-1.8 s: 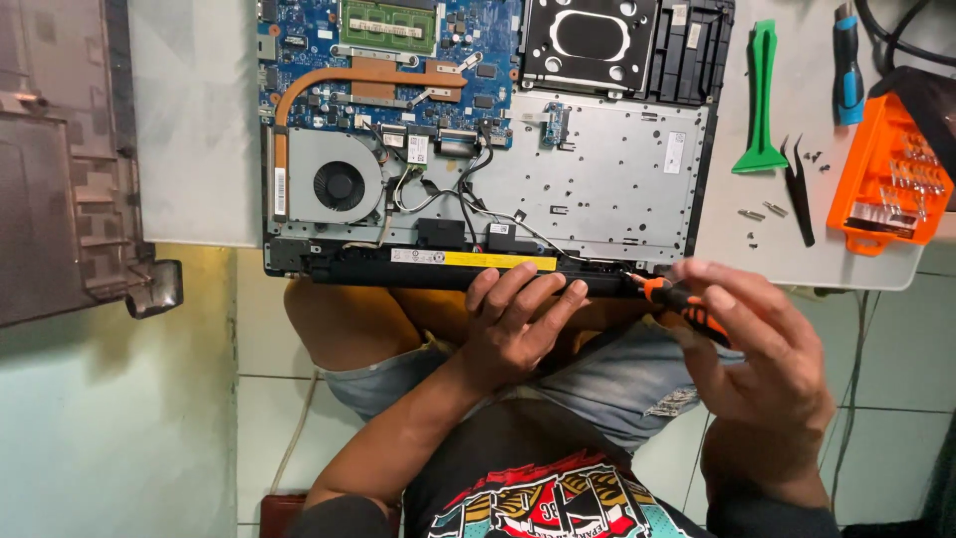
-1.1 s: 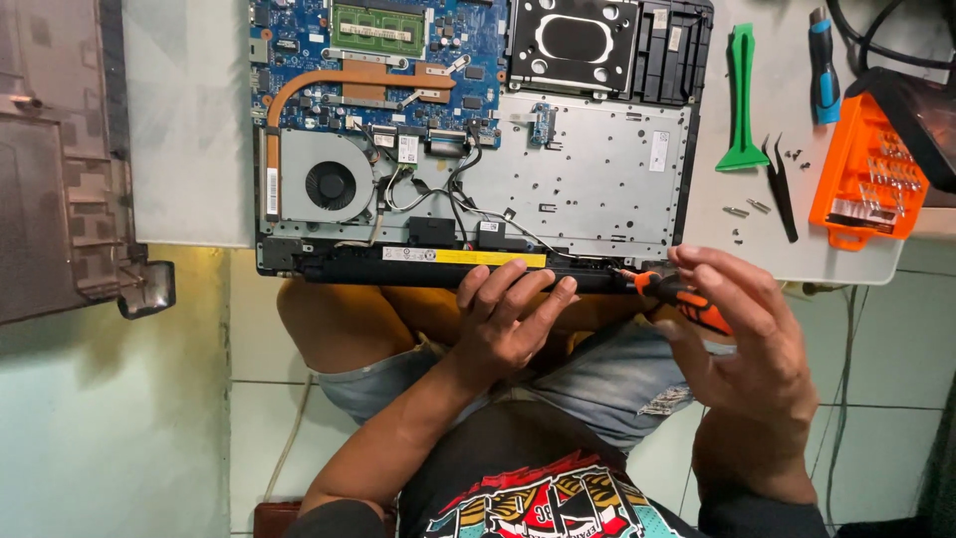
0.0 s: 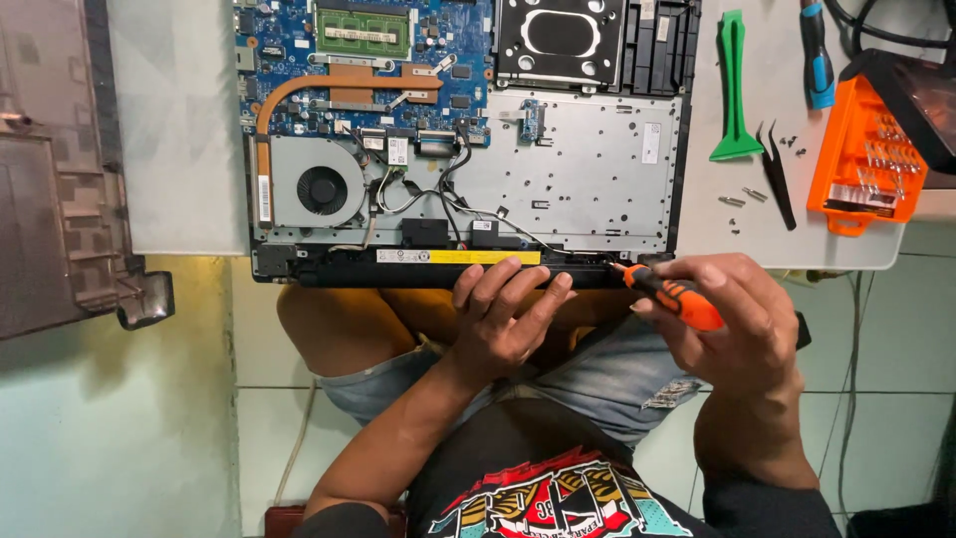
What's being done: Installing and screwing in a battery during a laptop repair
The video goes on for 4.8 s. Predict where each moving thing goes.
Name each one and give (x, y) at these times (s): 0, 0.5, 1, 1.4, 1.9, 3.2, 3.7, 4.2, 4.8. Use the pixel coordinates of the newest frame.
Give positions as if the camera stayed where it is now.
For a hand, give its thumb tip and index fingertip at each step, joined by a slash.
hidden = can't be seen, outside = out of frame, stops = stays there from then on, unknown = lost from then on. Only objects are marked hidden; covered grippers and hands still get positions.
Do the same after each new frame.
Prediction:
orange and black screwdriver: (672, 296) (669, 293) (669, 296) (677, 297) (881, 304) (778, 376) (715, 369) (691, 370) (670, 366)
small screw: (735, 230) (735, 230) (735, 230) (735, 230) (735, 230) (643, 344) (601, 351) (587, 352) (572, 348)
left hand: (568, 292)/(566, 279) (567, 291)/(568, 280) (568, 292)/(566, 278) (569, 293)/(566, 281) (567, 294)/(565, 283) (653, 358)/(656, 346) (606, 364)/(606, 355) (589, 364)/(586, 355) (572, 363)/(570, 353)
right hand: (643, 307)/(700, 278) (645, 302)/(695, 271) (659, 306)/(693, 273) (652, 308)/(704, 271) (878, 302)/(939, 301) (771, 381)/(839, 358) (699, 376)/(772, 351) (679, 381)/(742, 356) (668, 366)/(706, 344)

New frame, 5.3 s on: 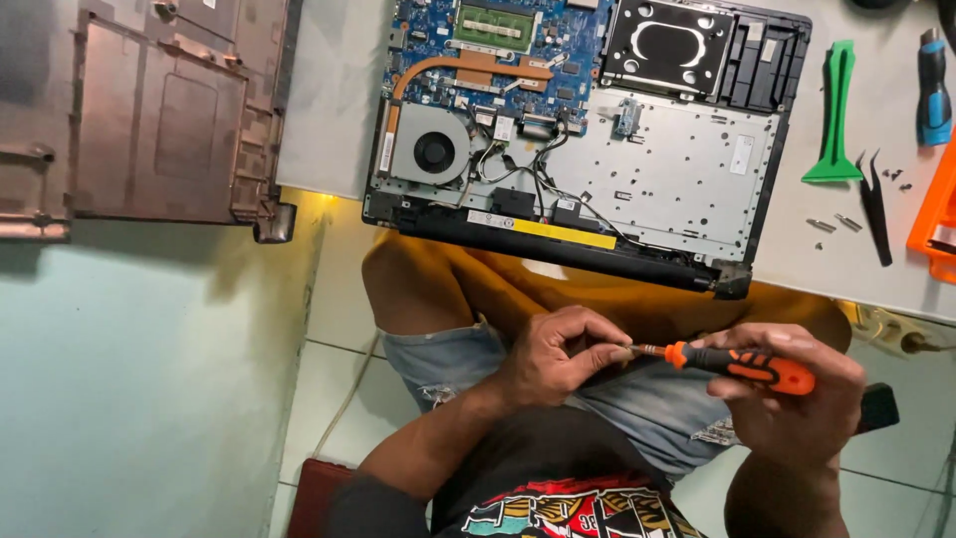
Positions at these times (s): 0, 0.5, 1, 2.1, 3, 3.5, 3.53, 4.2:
orange and black screwdriver: (735, 365) (726, 374) (682, 352) (492, 198) (450, 221) (446, 203) (447, 202) (436, 221)
small screw: (629, 347) (621, 350) (589, 336) (464, 217) hidden hidden hidden hidden
left hand: (628, 353)/(627, 341) (620, 357)/(618, 344) (584, 341)/(581, 330) (480, 244)/(408, 207) (471, 241)/(397, 204) stops
right hand: (714, 394)/(786, 350) (712, 393)/(786, 367) (670, 375)/(728, 332) (501, 211)/(510, 169) (469, 237)/(432, 188) (457, 221)/(422, 152) (454, 226)/(421, 158) (445, 251)/(400, 174)

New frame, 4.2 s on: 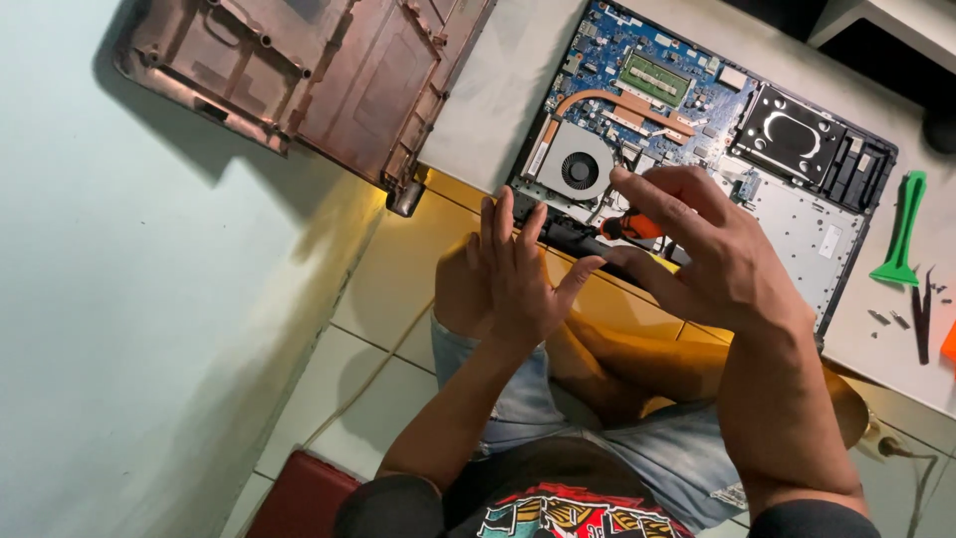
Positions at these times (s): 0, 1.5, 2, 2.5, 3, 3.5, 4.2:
right hand: (617, 255)/(623, 175) (612, 247)/(621, 173) (603, 250)/(618, 161) (606, 254)/(608, 182) (597, 268)/(603, 181) (609, 247)/(615, 178) (612, 248)/(605, 192)

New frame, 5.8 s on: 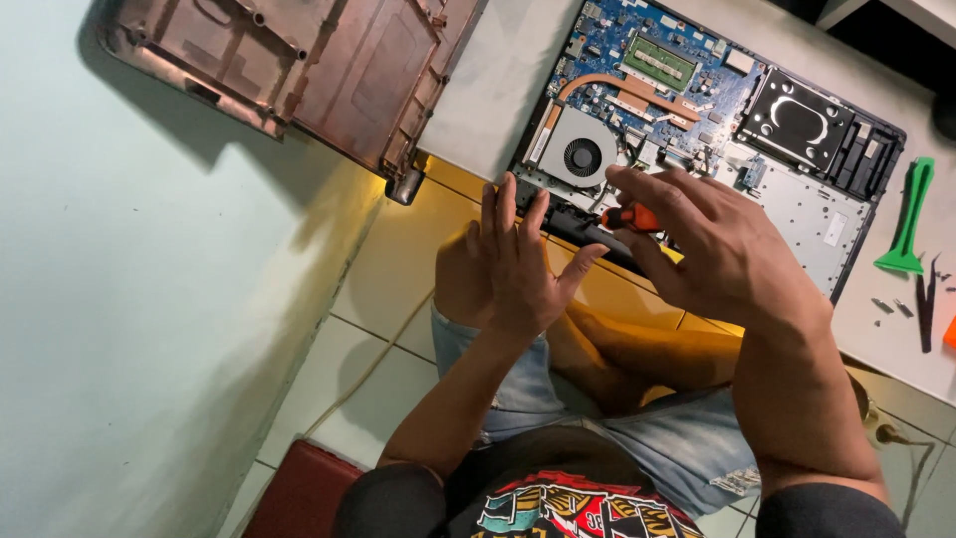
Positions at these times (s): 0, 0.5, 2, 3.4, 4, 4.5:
orange and black screwdriver: (630, 217) (629, 217) (889, 321) (867, 318) (866, 329) (856, 332)
left hand: (602, 248)/(541, 194) (602, 247)/(542, 195) (711, 313)/(702, 272) (712, 310)/(703, 271) (703, 305)/(695, 275) (704, 304)/(695, 277)
right hand: (625, 233)/(616, 173) (610, 247)/(610, 181) (844, 324)/(941, 302) (828, 321)/(909, 295) (850, 354)/(896, 322) (829, 355)/(881, 328)

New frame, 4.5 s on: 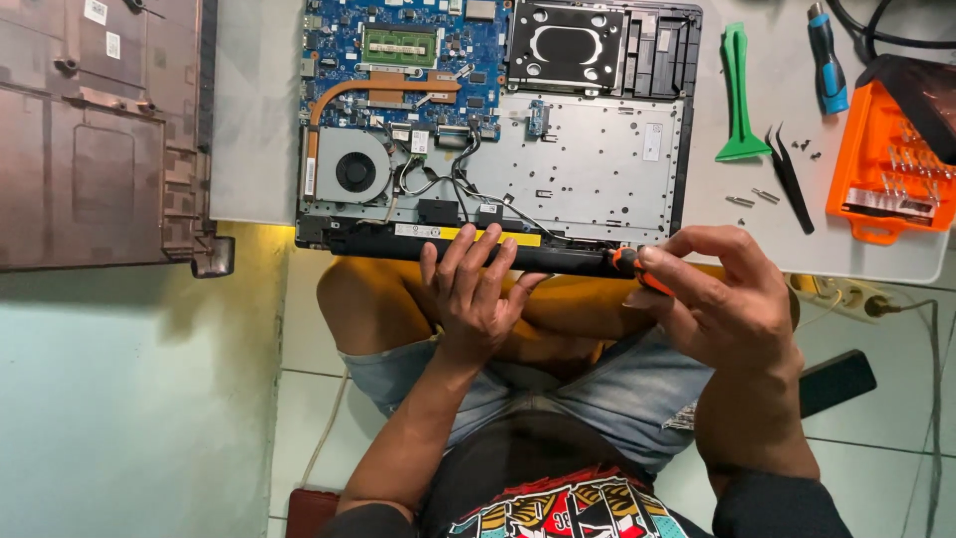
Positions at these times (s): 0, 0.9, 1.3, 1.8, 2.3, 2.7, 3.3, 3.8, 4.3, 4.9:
orange and black screwdriver: (642, 265) (648, 273) (644, 275) (640, 278) (895, 294) (823, 257) (739, 330) (669, 350) (635, 360) (549, 324)
small screw: (739, 221) (739, 221) (739, 221) (739, 221) (739, 221) (730, 229) (618, 322) (577, 346) (549, 343) (519, 307)
left hand: (543, 267)/(514, 246) (543, 271)/(514, 248) (544, 272)/(514, 249) (544, 271)/(514, 249) (536, 275)/(507, 254) (532, 278)/(502, 253) (608, 367)/(586, 318) (566, 370)/(567, 353) (543, 335)/(531, 331) (501, 300)/(499, 303)
right hand: (635, 294)/(651, 257) (656, 293)/(661, 246) (654, 293)/(647, 272) (648, 301)/(654, 271) (899, 302)/outside (817, 263)/(888, 255) (772, 352)/(823, 318) (695, 368)/(741, 331) (643, 379)/(701, 351) (554, 341)/(573, 327)

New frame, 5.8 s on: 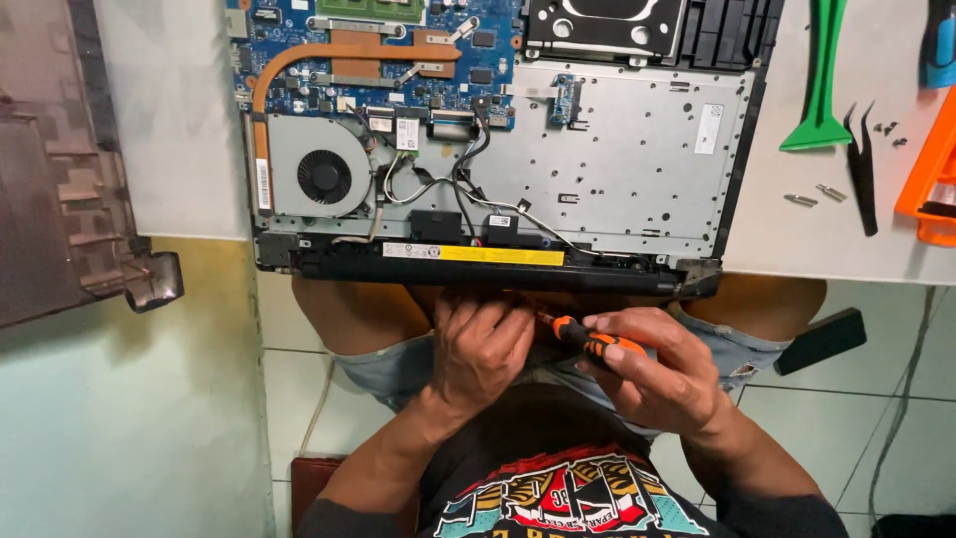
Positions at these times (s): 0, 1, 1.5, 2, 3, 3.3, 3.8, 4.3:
orange and black screwdriver: (595, 339) (596, 399) (669, 327) (636, 312) (604, 321) (616, 318) (606, 334) (605, 336)
left hand: (527, 311)/(526, 325) (521, 379)/(512, 351) (530, 312)/(523, 292) (524, 309)/(521, 290) (519, 321)/(520, 298) stops
right hand: (587, 365)/(600, 355) (591, 407)/(625, 405) (655, 323)/(742, 347) (622, 317)/(692, 323) (606, 342)/(629, 284) (625, 320)/(635, 282) (619, 339)/(608, 292) (616, 343)/(601, 287)

